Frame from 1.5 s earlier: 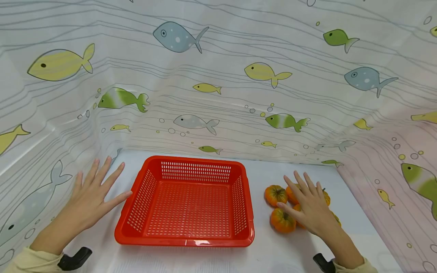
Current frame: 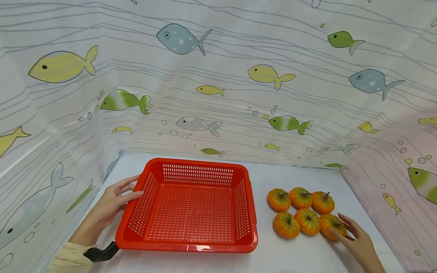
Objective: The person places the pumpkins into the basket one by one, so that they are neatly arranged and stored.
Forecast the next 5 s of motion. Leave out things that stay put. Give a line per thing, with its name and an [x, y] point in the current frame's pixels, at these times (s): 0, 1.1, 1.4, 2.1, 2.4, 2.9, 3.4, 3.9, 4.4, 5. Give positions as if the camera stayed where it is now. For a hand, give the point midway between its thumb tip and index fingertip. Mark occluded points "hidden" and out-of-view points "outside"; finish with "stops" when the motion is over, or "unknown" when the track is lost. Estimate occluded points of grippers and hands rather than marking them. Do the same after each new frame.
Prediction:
small orange pumpkin: [333, 227] [334, 223] [335, 219] [319, 207] [309, 202] [294, 196] [276, 191] [260, 186] [244, 182] [225, 179]
right hand: [332, 223] [334, 220] [335, 217] [318, 204] [307, 198] [291, 194] [273, 190] [256, 186] [239, 182] [219, 179]

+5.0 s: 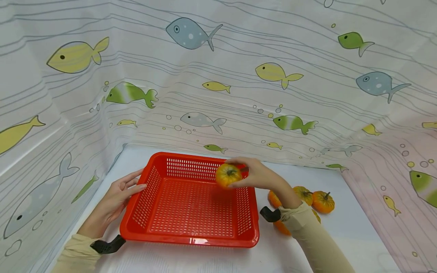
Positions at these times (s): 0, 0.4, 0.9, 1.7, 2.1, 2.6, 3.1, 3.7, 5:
small orange pumpkin: [229, 176] [212, 176] [196, 180] [179, 182] [175, 185] stops
right hand: [223, 176] [207, 177] [189, 180] [173, 183] [169, 184] [169, 185] [169, 185] [171, 180] [183, 169]

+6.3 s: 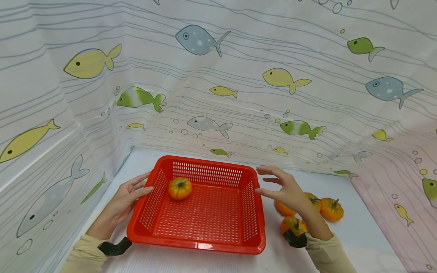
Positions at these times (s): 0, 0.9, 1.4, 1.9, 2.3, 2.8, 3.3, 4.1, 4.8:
right hand: [253, 181] [307, 191] [326, 198] [332, 203] unknown

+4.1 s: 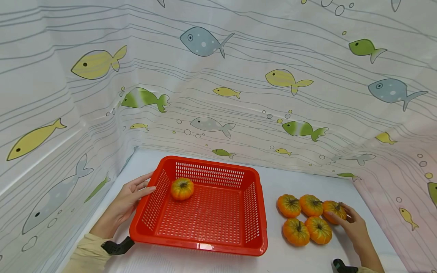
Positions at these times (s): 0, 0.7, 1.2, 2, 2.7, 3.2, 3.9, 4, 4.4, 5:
small orange pumpkin: [334, 212] [334, 212] [336, 205] [322, 190] [298, 181] [278, 177] [247, 176] [243, 176] [232, 178] [217, 183]

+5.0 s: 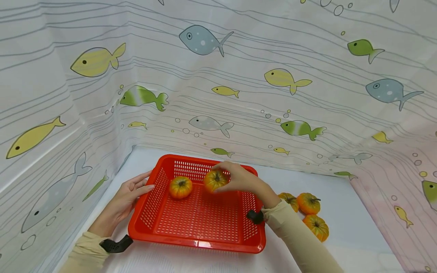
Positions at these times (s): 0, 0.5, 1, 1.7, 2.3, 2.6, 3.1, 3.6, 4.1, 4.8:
small orange pumpkin: [216, 182] [210, 186] [207, 188] stops
right hand: [208, 182] [202, 186] [199, 188] [197, 189] [198, 189] [198, 188] [197, 182] [206, 179] [220, 176] [255, 183]

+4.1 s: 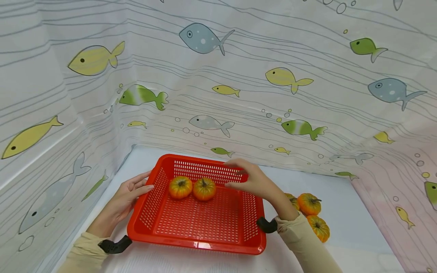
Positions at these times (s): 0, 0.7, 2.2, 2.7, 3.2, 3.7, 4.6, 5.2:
small orange pumpkin: [318, 228] [318, 228] [318, 228] [318, 228] [317, 230] [316, 230] [317, 223] [315, 216]
right hand: [221, 176] [256, 183] [308, 213] [310, 220] [312, 224] [312, 225] [314, 219] [311, 213]

